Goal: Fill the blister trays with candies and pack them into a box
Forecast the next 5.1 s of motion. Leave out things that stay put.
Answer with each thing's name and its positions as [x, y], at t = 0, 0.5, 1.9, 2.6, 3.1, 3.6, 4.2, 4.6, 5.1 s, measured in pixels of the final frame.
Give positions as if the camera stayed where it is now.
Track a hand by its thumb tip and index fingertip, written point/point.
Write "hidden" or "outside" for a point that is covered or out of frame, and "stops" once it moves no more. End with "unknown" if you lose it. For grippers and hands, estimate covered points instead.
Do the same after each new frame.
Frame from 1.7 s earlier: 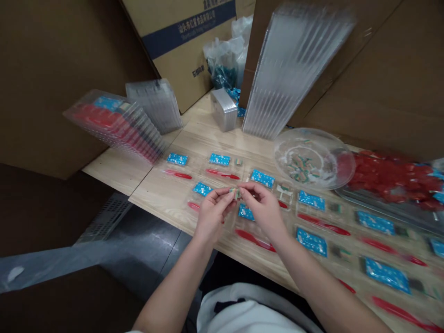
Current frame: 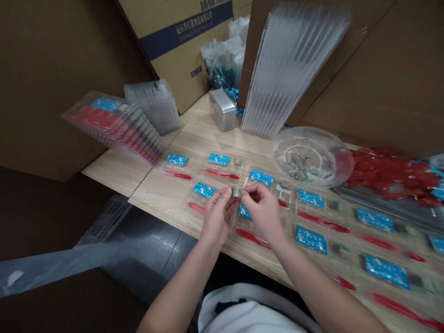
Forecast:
small green-striped candy: [236, 191] [230, 194] [228, 196] stops
left hand: [233, 191]/[232, 190] [217, 197]/[213, 188] [225, 199]/[227, 201] [203, 211]/[207, 208] [251, 206]/[258, 205] [309, 165]/[308, 157] [314, 165]/[309, 159] [319, 163]/[311, 158] [320, 157]/[310, 156]
right hand: [241, 192]/[242, 195] [233, 194]/[232, 194] [240, 201]/[239, 203] [309, 227]/[303, 220] [302, 165]/[303, 161] [323, 154]/[318, 160] [319, 154]/[317, 160] [325, 154]/[323, 161] [330, 152]/[324, 160]

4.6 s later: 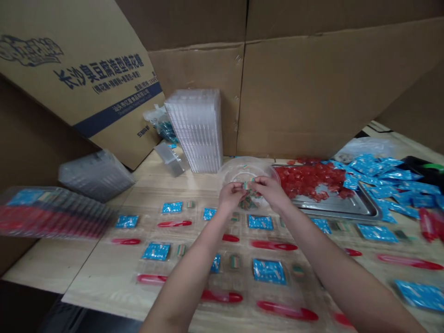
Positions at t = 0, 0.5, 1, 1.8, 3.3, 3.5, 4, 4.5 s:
small green-striped candy: [246, 186] [247, 188] [244, 189] [235, 183] [233, 189] [233, 190] [234, 191] [218, 191]
left hand: [250, 189]/[244, 186] [246, 185]/[241, 186] [243, 186]/[241, 188] [237, 185]/[232, 184] [234, 188]/[233, 189] [236, 193]/[231, 188] [230, 190]/[235, 190] [193, 209]/[197, 205]
right hand: [248, 183]/[251, 187] [248, 181]/[250, 187] [243, 183]/[247, 188] [238, 184]/[240, 185] [234, 187]/[235, 187] [234, 190]/[232, 186] [237, 194]/[230, 189] [219, 193]/[219, 190]

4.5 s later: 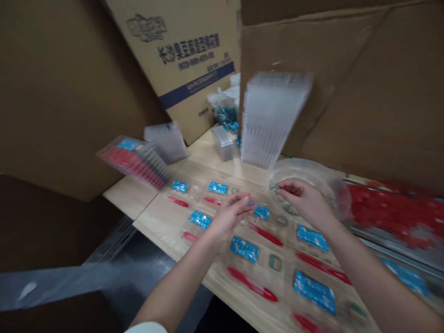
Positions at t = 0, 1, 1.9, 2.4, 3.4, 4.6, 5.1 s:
small green-striped candy: [275, 187] [191, 189] [191, 190] [191, 190] [191, 190] [194, 192] [194, 192]
left hand: [245, 195]/[248, 193] [176, 200]/[178, 192] [184, 188]/[188, 187] [192, 190]/[192, 189] [182, 195]/[188, 191] [301, 207]/[298, 199] [231, 138]/[222, 134]
right hand: [274, 189]/[274, 186] [193, 186]/[194, 187] [197, 185]/[198, 187] [206, 189]/[206, 192] [197, 194]/[193, 193] [434, 324]/[411, 296] unknown

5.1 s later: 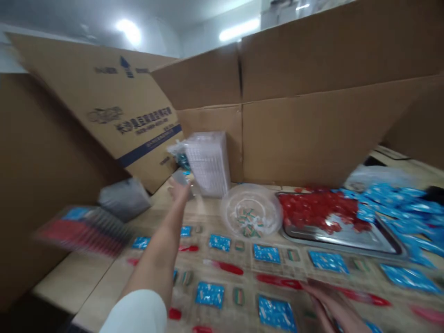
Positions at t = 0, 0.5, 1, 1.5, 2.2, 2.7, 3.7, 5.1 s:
stack of small clear blister trays: [184, 183] [204, 216] [247, 284] [245, 270] [237, 266] [236, 266] [221, 268] [228, 267]

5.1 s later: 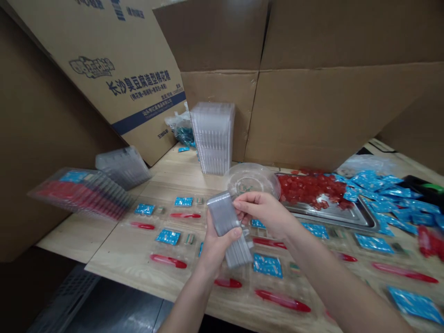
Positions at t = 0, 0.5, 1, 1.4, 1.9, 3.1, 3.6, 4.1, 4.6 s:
stack of small clear blister trays: [230, 230] [234, 227] [237, 228] [234, 228] [214, 218] [229, 229] [211, 222] [167, 168] [176, 167]
single small clear blister tray: hidden hidden hidden hidden [260, 169] [249, 181] [249, 181] [243, 188] [244, 186]
single small clear blister tray: hidden hidden hidden hidden hidden hidden [242, 178] [243, 187] [244, 187]
left hand: [239, 226]/[219, 203] [243, 223]/[224, 203] [247, 224]/[226, 205] [240, 224]/[225, 206] [217, 214]/[209, 205] [237, 226]/[218, 205] [213, 216]/[207, 207] [155, 161]/[164, 160] unknown
right hand: [232, 203]/[235, 210] [234, 199]/[237, 205] [235, 197]/[237, 200] [239, 193]/[240, 199] [250, 181]/[246, 183] [233, 202]/[236, 208] [246, 185]/[243, 188] [252, 202]/[251, 200] [255, 194]/[252, 193]

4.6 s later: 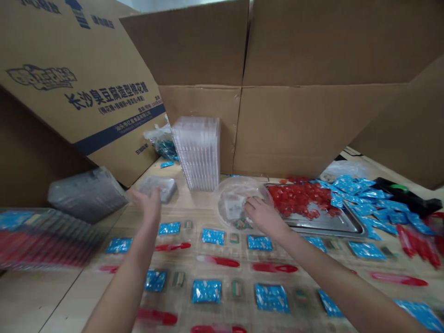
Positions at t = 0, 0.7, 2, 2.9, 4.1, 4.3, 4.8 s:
single small clear blister tray: [237, 206] [239, 205] [249, 231] [236, 220] [255, 199] [244, 200] [244, 200]
single small clear blister tray: [236, 204] [236, 203] [248, 233] [236, 224] [226, 199] [214, 195] [179, 188]
right hand: [249, 212]/[245, 211] [252, 204]/[247, 205] [259, 206]/[256, 211] [248, 202]/[244, 202] [269, 188]/[267, 189] [282, 198]/[280, 193] [262, 207]/[257, 199]

